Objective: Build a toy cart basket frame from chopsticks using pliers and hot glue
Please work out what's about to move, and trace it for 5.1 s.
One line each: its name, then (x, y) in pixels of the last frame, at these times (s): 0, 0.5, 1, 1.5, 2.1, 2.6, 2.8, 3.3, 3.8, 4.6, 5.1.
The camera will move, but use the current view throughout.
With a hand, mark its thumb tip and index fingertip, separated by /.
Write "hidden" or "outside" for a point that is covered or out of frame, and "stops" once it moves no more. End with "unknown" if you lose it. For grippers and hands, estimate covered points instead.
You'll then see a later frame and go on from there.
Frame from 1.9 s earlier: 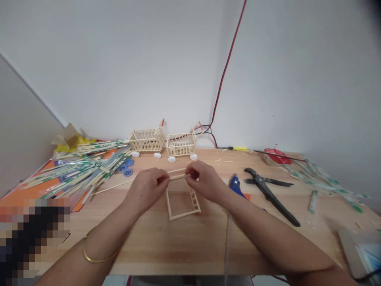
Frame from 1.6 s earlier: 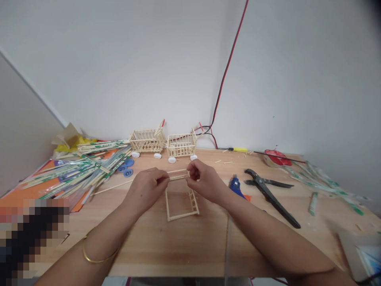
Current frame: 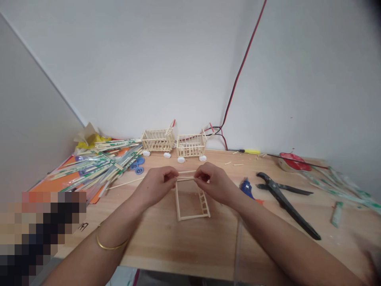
short chopstick piece: (186, 179) (187, 178) (187, 178) (188, 177) (187, 178) (187, 178) (187, 178) (187, 176) (211, 161) (197, 166) (190, 168)
left hand: (177, 179)/(179, 179) (179, 178)/(181, 177) (177, 178)/(180, 181) (177, 178)/(180, 181) (177, 178)/(180, 180) (176, 178)/(179, 181) (177, 178)/(180, 181) (177, 176)/(179, 173) (177, 171)/(176, 172) (178, 170)/(182, 170) (176, 168)/(179, 168)
right hand: (199, 179)/(197, 181) (199, 178)/(197, 180) (200, 180)/(198, 176) (201, 179)/(199, 177) (201, 179)/(198, 180) (201, 179)/(198, 180) (201, 179)/(198, 180) (201, 177)/(199, 179) (215, 165)/(215, 166) (200, 172)/(200, 173) (204, 173)/(201, 174)

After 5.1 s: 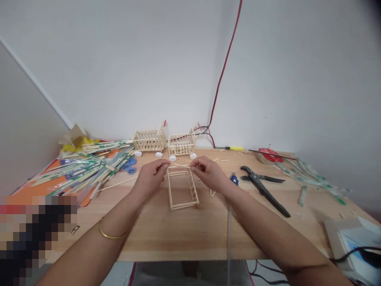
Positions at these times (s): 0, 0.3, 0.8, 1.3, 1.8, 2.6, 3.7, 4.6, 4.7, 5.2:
blue hot glue gun: (234, 180) (234, 180) (234, 180) (234, 180) (234, 180) (236, 192) (245, 176) (255, 164) (256, 162) (228, 170)
short chopstick piece: (182, 165) (178, 167) (180, 166) (207, 177) stops
short chopstick piece: (214, 193) (214, 193) (214, 193) (218, 199) (223, 208) (203, 224) (203, 171) hidden hidden hidden
left hand: (169, 165)/(171, 165) (167, 168)/(170, 170) (171, 168)/(172, 171) (183, 202)/(186, 169) (203, 211)/(204, 197) (196, 221)/(199, 220) (196, 174)/(198, 173) (252, 225)/(246, 233) (261, 245)/(267, 250) (179, 163)/(182, 163)
right hand: (194, 169)/(192, 170) (189, 169)/(186, 170) (195, 166)/(191, 167) (225, 192)/(222, 195) (235, 201)/(230, 205) (247, 203)/(243, 191) (236, 188)/(234, 184) unknown

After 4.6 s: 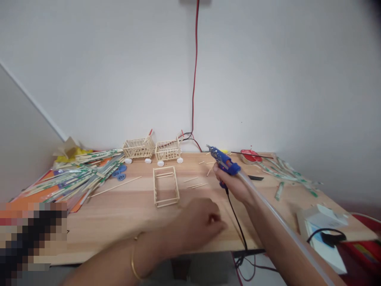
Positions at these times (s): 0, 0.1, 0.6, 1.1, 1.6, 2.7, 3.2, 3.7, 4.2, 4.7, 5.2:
blue hot glue gun: (226, 164) (227, 162) (206, 171) (194, 170) (196, 172) (197, 173) (196, 174) (196, 174) (213, 176) (210, 170) (210, 170)
short chopstick piece: (192, 180) (192, 180) (192, 180) (192, 180) (192, 180) (192, 180) (192, 180) (192, 180) (192, 180) (191, 178) (166, 167)
left hand: (219, 215)/(214, 223) (226, 232)/(231, 237) (161, 167)/(164, 166) (161, 166)/(166, 165) (168, 170)/(170, 171) (166, 170)/(168, 162) (165, 169)/(167, 162) (166, 169)/(168, 163) (164, 167)/(166, 162) (158, 165)/(161, 162) (149, 164)/(156, 165)

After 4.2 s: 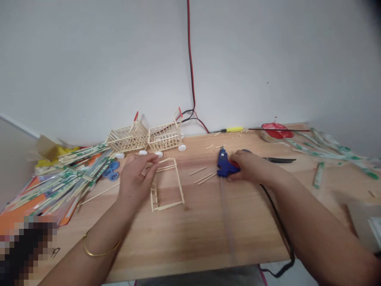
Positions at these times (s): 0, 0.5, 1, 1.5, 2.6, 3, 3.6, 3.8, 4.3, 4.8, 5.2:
long wooden chopstick: (103, 193) (103, 193) (103, 193) (103, 193) (103, 193) (103, 193) (103, 193) (103, 193) (103, 193) (116, 179) (140, 185)
short chopstick piece: (198, 171) (197, 171) (159, 164) (155, 165) (156, 164) (200, 175) stops
short chopstick piece: hidden hidden (142, 155) (146, 162) (151, 161) hidden hidden hidden (208, 201) stops
left hand: (158, 164)/(159, 156) (148, 163)/(152, 157) (137, 163)/(147, 163) (148, 173)/(151, 172) (149, 171)/(153, 174) (166, 196)/(181, 195) (217, 205)/(216, 196) (217, 197)/(216, 191) (130, 173)/(133, 176) (112, 186)/(115, 186) (143, 195)/(150, 188)
right hand: (230, 178)/(234, 169) (204, 168)/(202, 170) (173, 165)/(174, 170) (167, 168)/(168, 171) (168, 168)/(167, 169) (209, 168)/(206, 170) (211, 170)/(208, 172) (212, 170)/(207, 172) (213, 169)/(208, 170) (216, 165)/(209, 166) (205, 173)/(204, 174)

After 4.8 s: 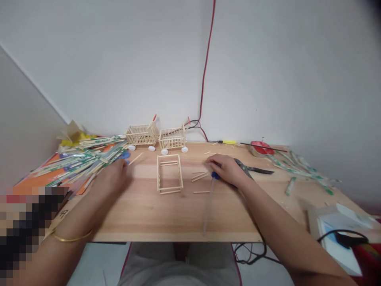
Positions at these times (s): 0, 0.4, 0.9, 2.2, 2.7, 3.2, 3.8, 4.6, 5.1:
long wooden chopstick: (130, 163) (158, 162) (182, 173) (195, 190) (163, 170) (154, 157) (157, 155) (156, 155) (154, 156)
short chopstick piece: (199, 172) (198, 172) (196, 167) (201, 177) (199, 166) (193, 167) (194, 170) hidden hidden
left hand: (127, 167)/(127, 169) (159, 168)/(162, 167) (184, 178)/(187, 181) (197, 192)/(200, 198) (164, 174)/(165, 179) (152, 160)/(153, 158) (156, 160)/(154, 162) stops
right hand: (211, 163)/(206, 164) (201, 170)/(201, 171) (196, 166)/(198, 166) (201, 169)/(204, 175) (198, 165)/(198, 162) (183, 155)/(182, 157) (181, 158)/(181, 160) (179, 158)/(180, 161) (177, 159)/(178, 160)

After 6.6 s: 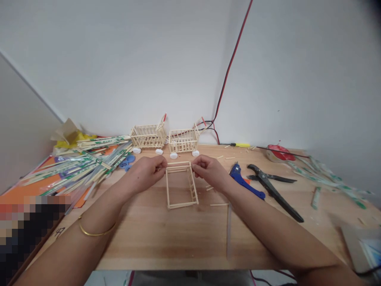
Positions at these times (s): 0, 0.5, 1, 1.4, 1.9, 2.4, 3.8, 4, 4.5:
black cutting pliers: (268, 184) (268, 184) (269, 182) (270, 181) (265, 181) (278, 176) (253, 216) (252, 216) (250, 214)
long wooden chopstick: (167, 165) (168, 166) (160, 163) (220, 236) (251, 201) (241, 194) (249, 198) stops
left hand: (162, 169)/(163, 171) (163, 169)/(164, 173) (159, 167)/(157, 167) (219, 247)/(209, 239) (253, 210)/(246, 207) (244, 203)/(236, 201) (249, 208)/(230, 195) (246, 209)/(230, 195) (247, 211)/(241, 181)
right hand: (192, 166)/(193, 168) (192, 167)/(193, 168) (231, 149)/(229, 151) (279, 186)/(279, 186) (268, 194)/(272, 173) (286, 192)/(285, 178) (277, 248)/(262, 221) (276, 248)/(262, 222) (277, 243)/(267, 238)

